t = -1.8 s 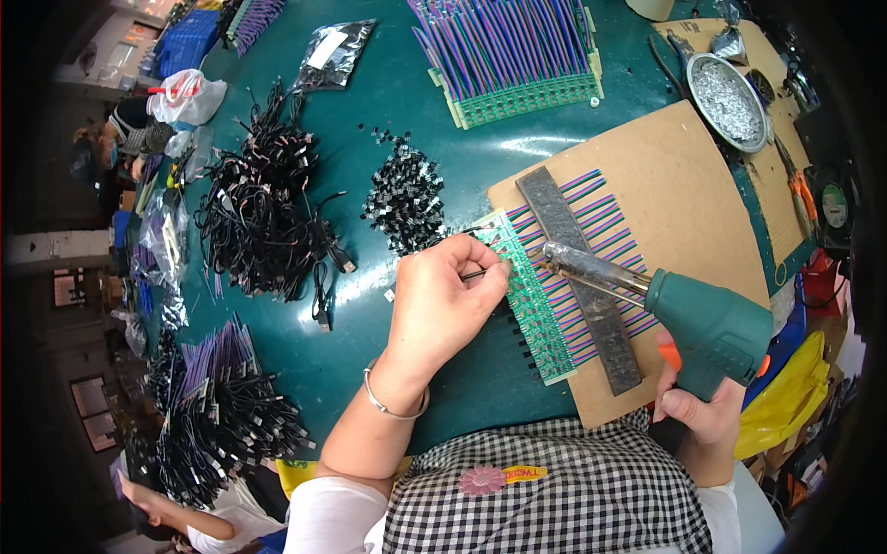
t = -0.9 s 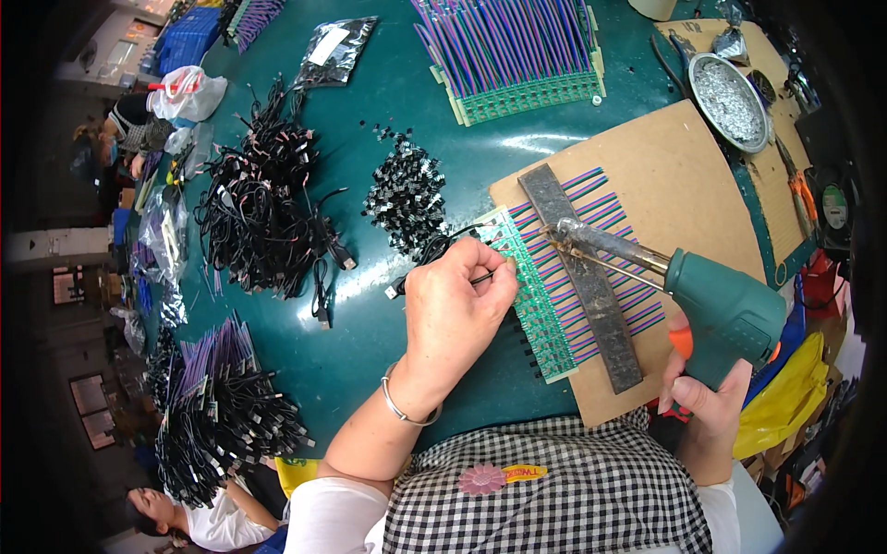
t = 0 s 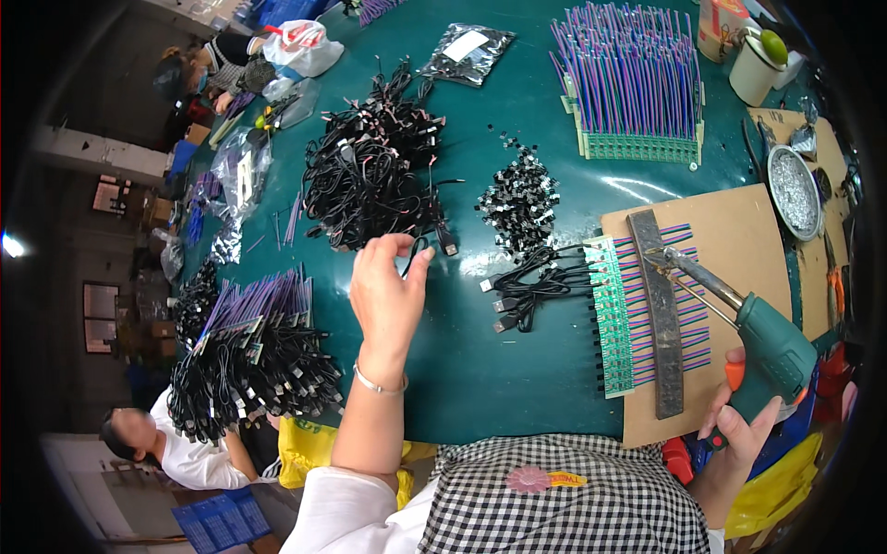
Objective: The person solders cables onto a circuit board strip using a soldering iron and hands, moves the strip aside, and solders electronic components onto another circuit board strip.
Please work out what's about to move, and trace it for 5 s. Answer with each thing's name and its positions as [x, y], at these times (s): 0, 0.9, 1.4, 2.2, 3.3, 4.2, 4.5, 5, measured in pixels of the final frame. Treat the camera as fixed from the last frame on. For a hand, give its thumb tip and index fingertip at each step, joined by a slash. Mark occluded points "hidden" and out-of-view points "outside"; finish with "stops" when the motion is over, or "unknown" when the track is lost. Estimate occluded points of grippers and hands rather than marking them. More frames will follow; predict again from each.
green soldering gun: [769, 343] [702, 319] [724, 309] [719, 304] [764, 339] [745, 369] [750, 369] [741, 378]
black USB cable: [413, 255] [577, 374] [596, 380] [593, 370] [571, 297] [576, 298] [575, 296] [572, 288]
left hand: [425, 254]/[410, 247] [566, 382]/[567, 372] [624, 386]/[620, 376] [620, 369]/[620, 367] [587, 290]/[582, 294] stops
right hand: [726, 406]/[748, 349] [628, 389]/[648, 358] [650, 371]/[661, 353] [653, 366]/[659, 358] [708, 399]/[733, 344] [691, 431]/[708, 389] [701, 428]/[725, 373] [695, 436]/[716, 385]

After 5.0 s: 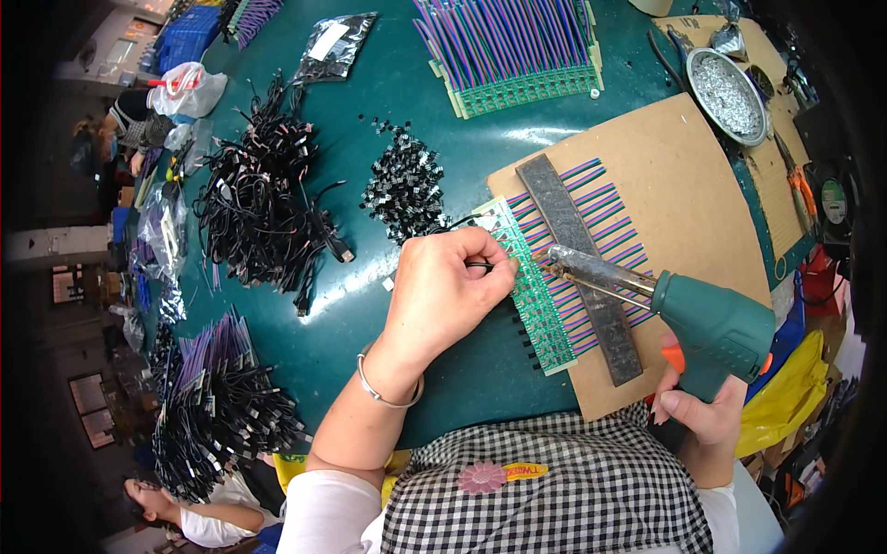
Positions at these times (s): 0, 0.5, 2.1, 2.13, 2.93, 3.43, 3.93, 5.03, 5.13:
green soldering gun: [708, 320] [702, 322] [740, 326] [738, 323] [734, 324] [650, 296] [665, 321] [694, 285] [718, 281]
black USB cable: [477, 265] [478, 259] [427, 302] [427, 302] [427, 302] [427, 302] [427, 302] [427, 302] hidden
black USB cable: [304, 289] [304, 289] hidden hidden [330, 299] [452, 408] [508, 419] [502, 358] [485, 316]
left hand: [504, 265]/[492, 271] [504, 265]/[494, 269] [360, 298]/[349, 283] [338, 287]/[327, 276] [333, 300]/[322, 299] [505, 385]/[500, 385] [556, 409]/[551, 403] [542, 337]/[541, 339] [521, 301]/[518, 304]
right hand: [666, 397]/[678, 333] [660, 396]/[671, 344] [679, 408]/[708, 319] [678, 407]/[708, 320] [670, 412]/[699, 322] [580, 400]/[601, 312] [583, 402]/[597, 381] [591, 377]/[633, 291] [619, 372]/[661, 286]

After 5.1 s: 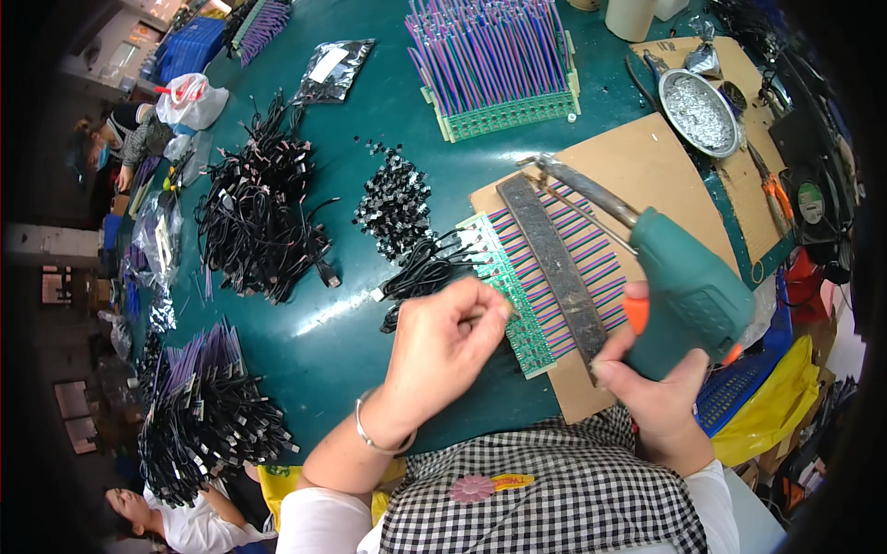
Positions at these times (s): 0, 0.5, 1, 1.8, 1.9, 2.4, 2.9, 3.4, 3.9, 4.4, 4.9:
green soldering gun: [686, 280] [681, 332] [674, 329] [688, 335] [684, 336] [678, 337] [705, 320] [722, 308] [718, 305] [717, 295] [700, 288]
black USB cable: [467, 324] [467, 293] [468, 295] [467, 306] [471, 308] [471, 304] [473, 302] [469, 305] [445, 327] stops
black USB cable: [320, 260] [320, 260] [320, 260] [320, 260] [320, 260] [320, 260] [320, 260] [320, 260] [316, 214] [330, 222] [410, 306]
left hand: [500, 308]/[497, 311] [488, 283]/[478, 292] [485, 284]/[477, 293] [492, 292]/[484, 296] [495, 293]/[486, 297] [492, 292]/[484, 296] [491, 288]/[484, 294] [439, 305]/[431, 306] [314, 212]/[303, 216] [332, 224]/[325, 226] [396, 292]/[395, 292]
right hand: [596, 370]/[632, 289] [636, 406]/[654, 341] [634, 396]/[645, 354] [646, 403]/[659, 347] [642, 407]/[655, 352] [638, 407]/[649, 361] [660, 393]/[678, 323] [679, 384]/[696, 312] [676, 382]/[690, 310] [674, 375]/[688, 306] [648, 378]/[667, 298]

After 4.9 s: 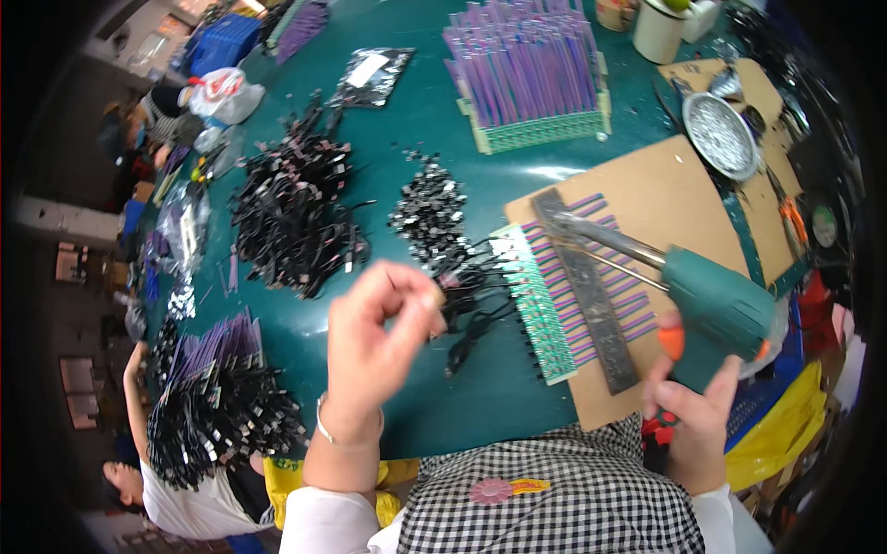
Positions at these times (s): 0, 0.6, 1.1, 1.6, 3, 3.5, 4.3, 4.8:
green soldering gun: [714, 302] [625, 331] [668, 300] [635, 302] [693, 355] [687, 353] [711, 351] [709, 355]
black USB cable: [441, 307] [520, 391] [498, 390] [505, 388] [497, 301] [496, 299] [496, 301] [497, 309]
left hand: [428, 294]/[427, 293] [562, 398]/[560, 396] [547, 377]/[541, 377] [553, 376]/[547, 376] [510, 299]/[504, 302] [514, 303]/[509, 302] [513, 301]/[506, 303] [517, 309]/[511, 309]
right hand: [662, 386]/[683, 311] [582, 401]/[589, 377] [605, 372]/[629, 308] [587, 380]/[597, 361] [651, 415]/[664, 373] [649, 414]/[658, 376] [666, 417]/[678, 360] [668, 418]/[680, 365]

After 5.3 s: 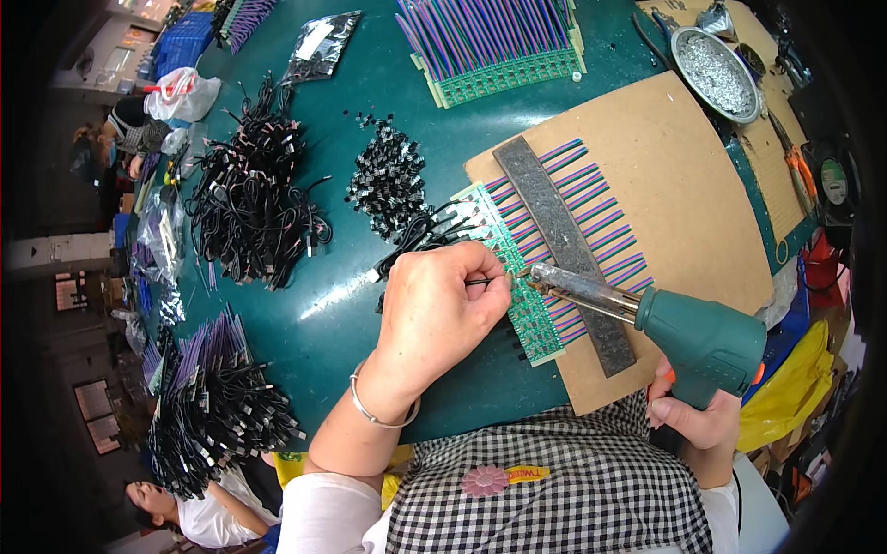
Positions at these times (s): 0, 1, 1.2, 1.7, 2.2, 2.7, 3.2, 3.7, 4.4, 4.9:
green soldering gun: [696, 338] [737, 309] [747, 307] [744, 300] [731, 311] [721, 308] [638, 303] [669, 267] [641, 286] [724, 326]
black USB cable: [477, 283] [466, 301] [443, 326] [443, 326] [443, 326] [443, 326] [443, 326] [443, 326] [443, 326] hidden
black USB cable: hidden hidden hidden [341, 285] [329, 280] [352, 289] [457, 428] [504, 379] [489, 368] [477, 293]
left hand: [495, 278]/[487, 280] [463, 337]/[448, 299] [402, 301]/[392, 289] [324, 315]/[311, 311] [339, 271]/[328, 274] [355, 293]/[342, 293] [490, 345]/[492, 353] [558, 382]/[553, 376] [538, 366]/[537, 366] [500, 284]/[491, 291]
right hand: [657, 404]/[669, 351] [687, 391]/[708, 309] [696, 387]/[716, 308] [691, 386]/[714, 301] [676, 397]/[700, 310] [662, 400]/[681, 309] [558, 395]/[562, 342] [589, 372]/[606, 283] [580, 381]/[590, 345] [670, 405]/[692, 329]

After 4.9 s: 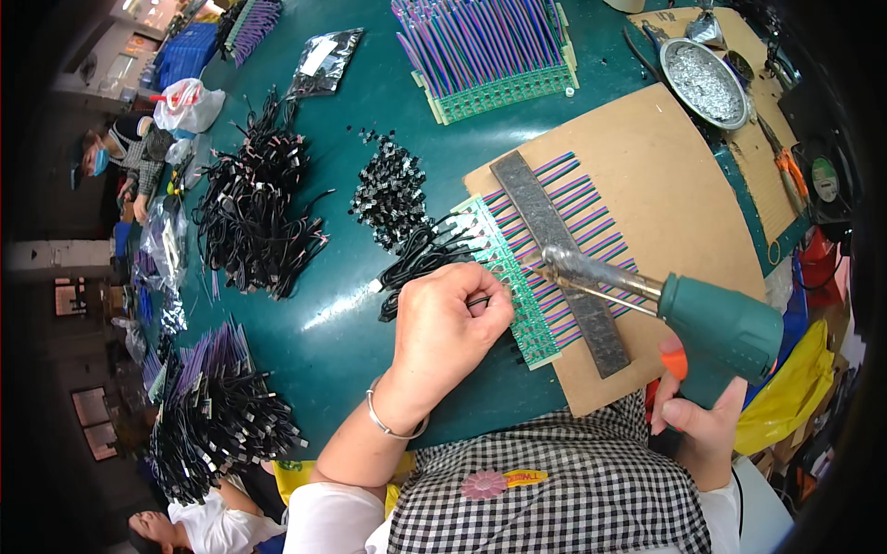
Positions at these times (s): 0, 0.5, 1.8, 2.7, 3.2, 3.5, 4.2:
green soldering gun: [717, 325] [692, 344] [704, 350] [725, 338] [740, 327] [742, 319] [735, 311]
black USB cable: [477, 302] [480, 300] [480, 308] [481, 305] [454, 316] [449, 342] [449, 342]
left hand: [499, 292]/[491, 299] [494, 294]/[490, 296] [503, 300]/[494, 302] [505, 300]/[496, 302] [449, 343]/[446, 282] [337, 281]/[330, 271] [252, 293]/[250, 291]
right hand: [665, 404]/[686, 331] [648, 412]/[664, 364] [660, 418]/[669, 366] [676, 412]/[693, 336] [694, 398]/[708, 328] [696, 395]/[713, 320] [686, 393]/[707, 309]

